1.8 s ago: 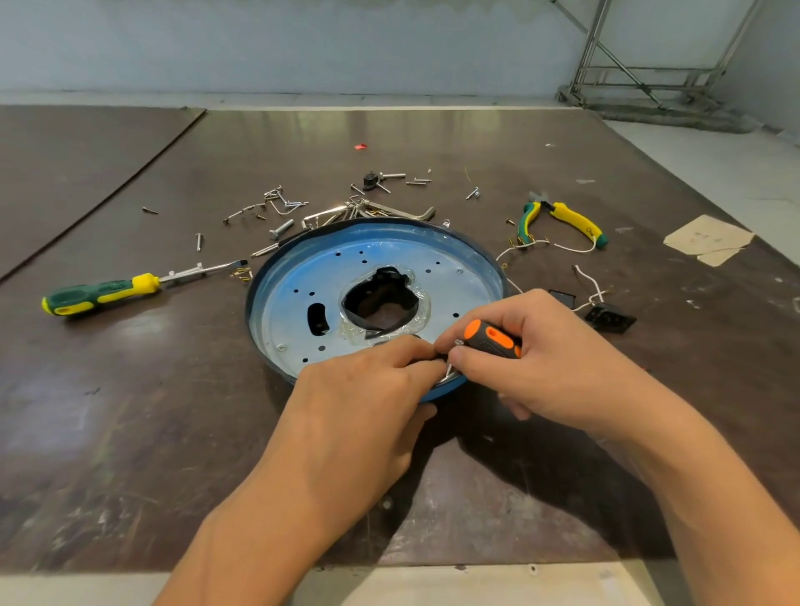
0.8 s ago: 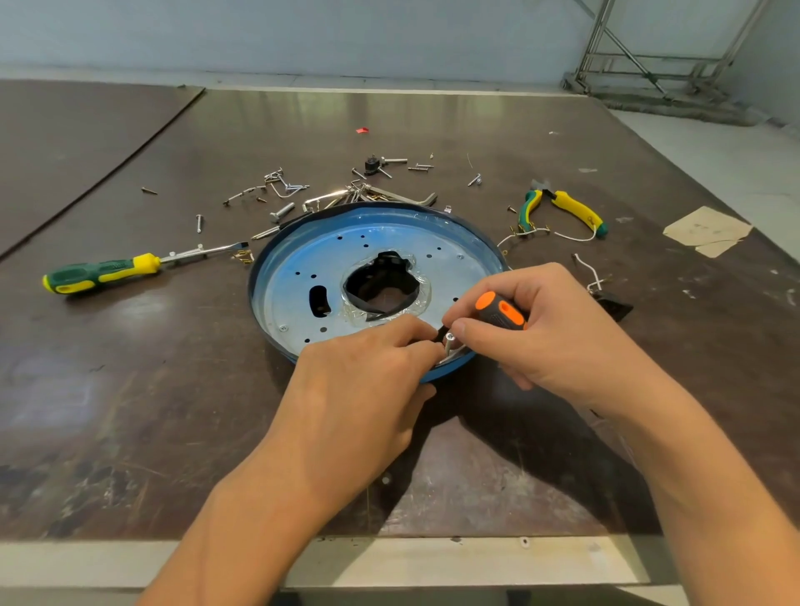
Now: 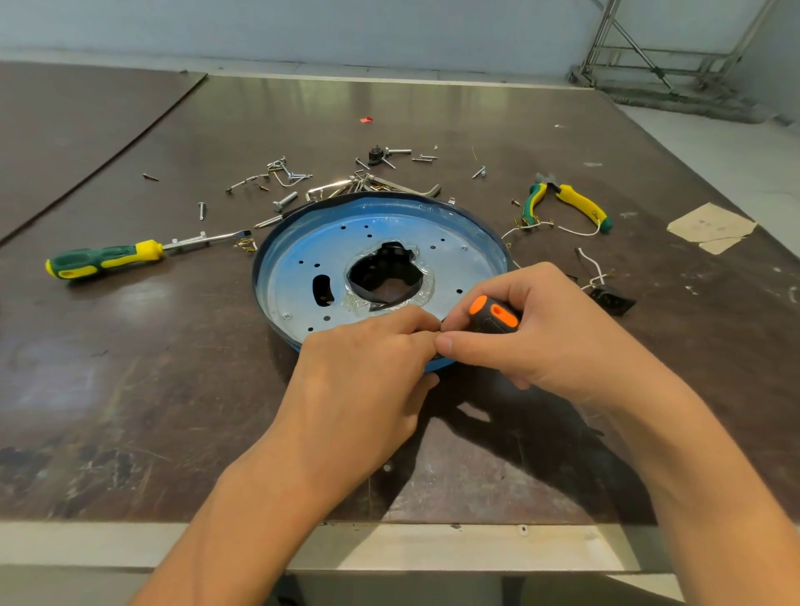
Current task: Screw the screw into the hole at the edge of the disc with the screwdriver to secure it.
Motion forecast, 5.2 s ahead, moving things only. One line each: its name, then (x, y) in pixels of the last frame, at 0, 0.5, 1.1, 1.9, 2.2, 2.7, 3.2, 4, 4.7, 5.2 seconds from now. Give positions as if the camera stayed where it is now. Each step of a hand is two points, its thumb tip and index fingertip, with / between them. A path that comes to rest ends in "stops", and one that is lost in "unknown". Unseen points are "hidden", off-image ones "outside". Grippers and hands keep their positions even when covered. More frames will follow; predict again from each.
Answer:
black and orange screwdriver: (496, 316) (505, 297) (504, 321) (548, 314) (549, 300) (507, 342) (503, 342) (579, 232) (505, 256) (495, 255)
left hand: (429, 379)/(445, 344) (439, 375)/(453, 314) (440, 373)/(442, 340) (448, 374)/(448, 329) (453, 369)/(463, 327) (450, 368)/(446, 347) (448, 371)/(439, 341) (433, 380)/(434, 359) (436, 378)/(440, 351) (443, 371)/(453, 338)
right hand: (435, 342)/(446, 343) (460, 306)/(453, 316) (458, 327)/(441, 330) (496, 329)/(475, 286) (519, 328)/(480, 276) (464, 366)/(442, 349) (458, 365)/(444, 344) (618, 172)/(597, 151) (509, 205)/(510, 176) (488, 209)/(491, 184)

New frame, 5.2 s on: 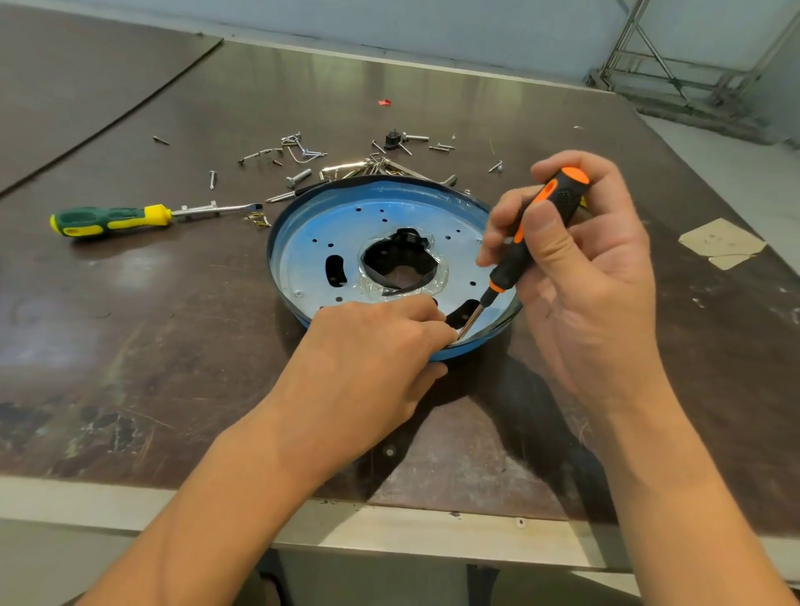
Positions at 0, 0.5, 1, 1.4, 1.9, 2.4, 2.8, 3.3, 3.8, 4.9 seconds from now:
black and orange screwdriver: (522, 249) (496, 244) (501, 253) (502, 255) (498, 263) (510, 268) (507, 270) (504, 270) (518, 268) (518, 267)
left hand: (455, 361)/(466, 330) (452, 361)/(458, 328) (450, 360)/(453, 330) (451, 360)/(452, 328) (453, 361)/(456, 328) (453, 361)/(454, 328) (452, 359)/(456, 326) (456, 356)/(456, 323) (454, 357)/(454, 326) (451, 360)/(450, 330)
right hand: (522, 201)/(526, 176) (511, 203)/(499, 157) (534, 186)/(502, 180) (541, 187)/(496, 180) (516, 197)/(502, 181) (495, 211)/(518, 188) (503, 213)/(515, 188) (497, 216)/(514, 200) (525, 205)/(539, 195) (583, 180)/(528, 188)

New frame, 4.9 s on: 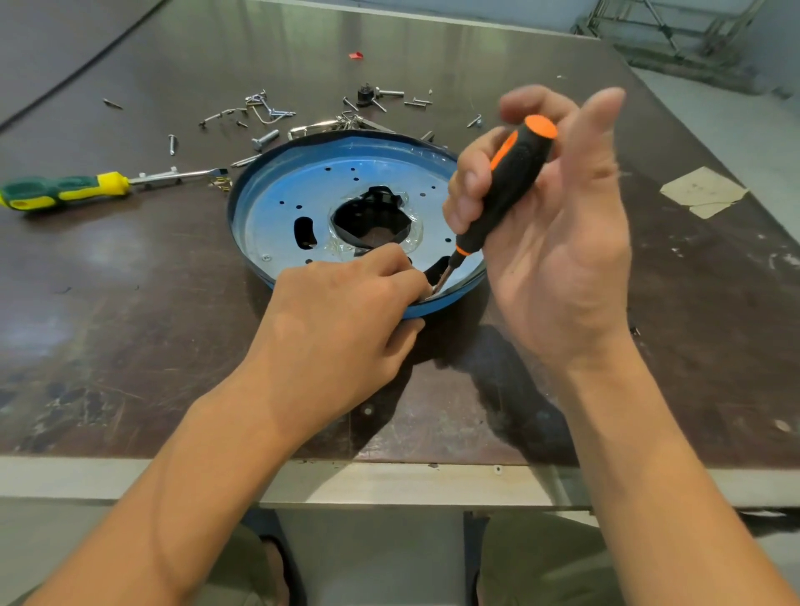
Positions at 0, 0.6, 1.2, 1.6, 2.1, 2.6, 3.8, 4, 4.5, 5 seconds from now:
black and orange screwdriver: (485, 212) (466, 211) (481, 219) (476, 221) (469, 215) (480, 207) (470, 223) (468, 211) (470, 209) (480, 213)
right hand: (548, 111)/(492, 123) (480, 142)/(469, 125) (495, 132)/(503, 128) (482, 134)/(495, 126) (497, 127)/(475, 116) (542, 121)/(483, 112) (470, 126)/(476, 134) (506, 121)/(458, 119) (512, 121)/(458, 121) (509, 117)/(486, 127)

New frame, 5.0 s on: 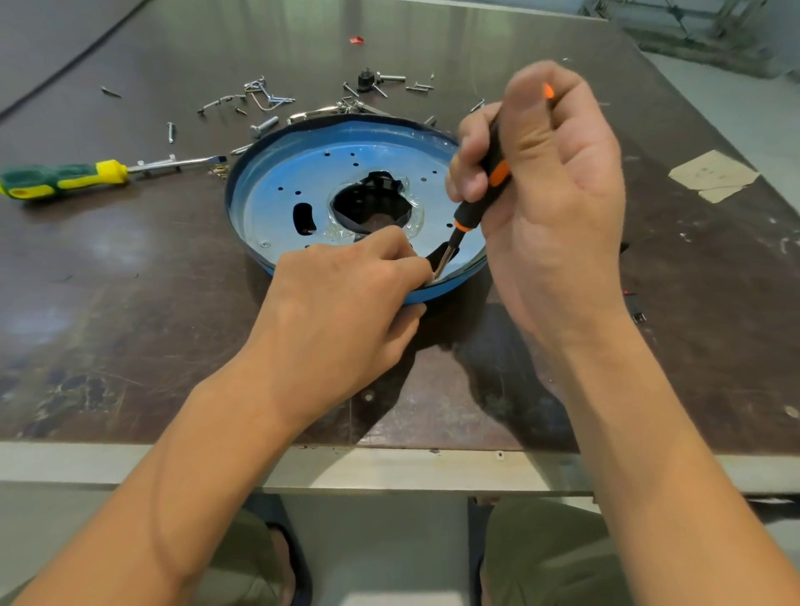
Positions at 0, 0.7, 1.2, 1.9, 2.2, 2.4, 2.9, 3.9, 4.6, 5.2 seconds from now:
black and orange screwdriver: (481, 194) (462, 192) (463, 195) (479, 191) (470, 189) (479, 190) (459, 188) (481, 190) (469, 192) (639, 167)
left hand: (428, 301)/(425, 274) (427, 299)/(426, 268) (427, 300)/(428, 267) (426, 303)/(423, 277) (427, 299)/(424, 274) (429, 298)/(429, 271) (429, 299)/(429, 270) (427, 299)/(428, 268) (428, 302)/(426, 272) (405, 324)/(427, 300)
right hand: (512, 91)/(488, 102) (502, 88)/(451, 92) (446, 111)/(477, 108) (480, 107)/(500, 109) (506, 99)/(461, 82) (466, 105)/(489, 97) (465, 117)/(458, 94) (523, 85)/(488, 109) (464, 105)/(480, 108) (715, 63)/(706, 80)

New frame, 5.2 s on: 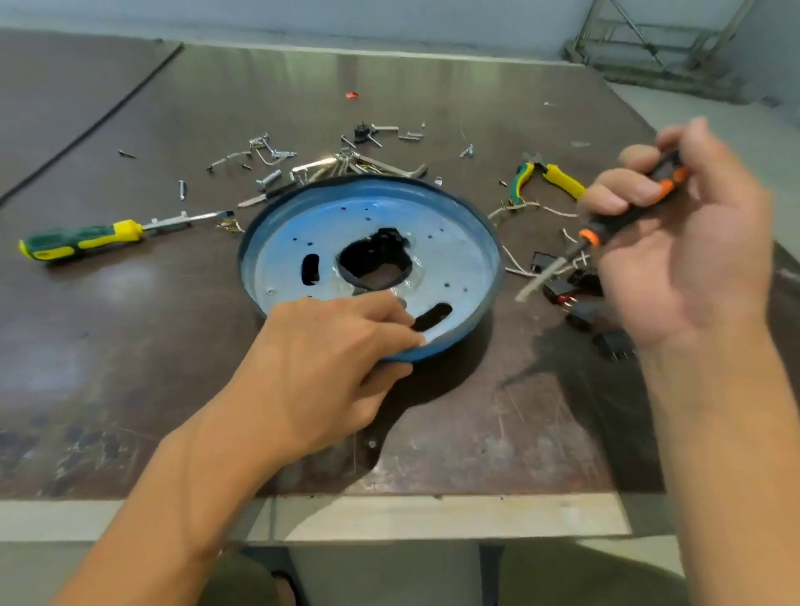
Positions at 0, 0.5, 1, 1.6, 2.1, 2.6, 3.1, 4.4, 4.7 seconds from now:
blue metal disc with black base: (371, 267) (353, 263) (330, 291) (324, 292) (335, 303) (298, 307) (307, 281) (349, 190) (365, 190)
black and orange screwdriver: (610, 221) (514, 299) (496, 307) (482, 298) (540, 359) (590, 268) (548, 284) (543, 276) (598, 242)
left hand: (404, 371)/(423, 346) (413, 338)/(418, 299) (255, 375)/(338, 382) (362, 377)/(434, 317) (479, 371)/(463, 319) (441, 341)/(432, 296) (442, 317)/(453, 294) (306, 153)/(352, 127) (327, 182)/(356, 129)
right hand: (667, 134)/(660, 149) (468, 248)/(486, 213) (444, 267)/(466, 232) (433, 294)/(437, 308) (447, 278)/(451, 306) (554, 265)/(549, 262) (530, 279)/(533, 270) (524, 272)/(520, 274) (546, 167)/(529, 162)

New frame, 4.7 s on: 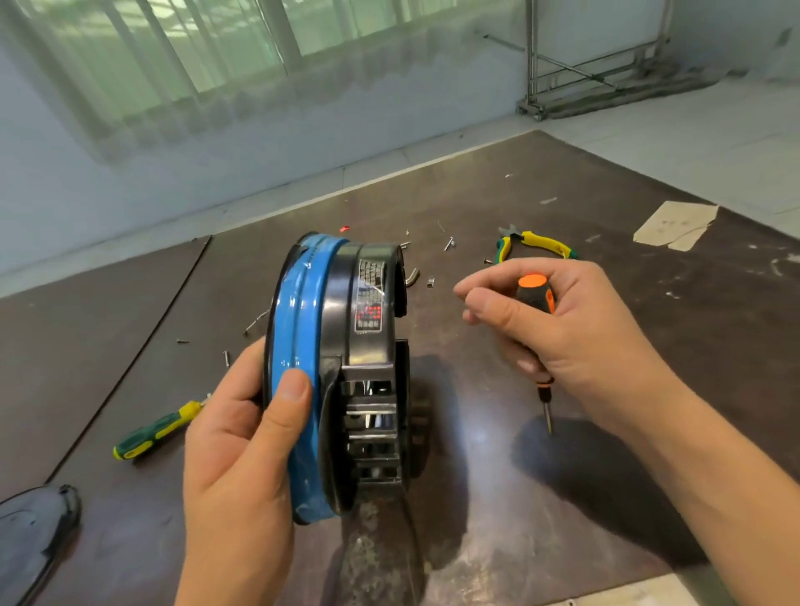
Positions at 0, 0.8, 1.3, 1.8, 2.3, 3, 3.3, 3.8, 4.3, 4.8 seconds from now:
blue metal disc with black base: (335, 372) (385, 362) (376, 365) (350, 395) (356, 418) (352, 422) (349, 425) (372, 424) stops
black and orange screwdriver: (539, 344) (531, 359) (516, 393) (561, 424) (579, 444) (522, 361) (533, 351) (549, 354) (548, 390) (516, 380)
silver screw: (516, 349) (516, 349) (516, 349) (516, 349) (516, 349) (516, 349) (516, 349) (523, 373) (483, 375) (470, 406)
left hand: (304, 382)/(318, 329) (373, 394)/(369, 327) (369, 393)/(379, 328) (441, 411)/(440, 374) (464, 475)/(460, 446) (483, 451)/(477, 424) (480, 431)/(466, 423) (490, 467)/(476, 461) (486, 484)/(474, 483) (488, 482)/(477, 474)
right hand: (473, 298)/(461, 296) (459, 325)/(453, 312) (450, 344)/(444, 342) (476, 379)/(453, 390) (484, 415)/(492, 435) (516, 363)/(503, 351) (527, 361)/(518, 348) (526, 371)/(519, 372) (481, 386)/(477, 386) (460, 406)/(459, 411)

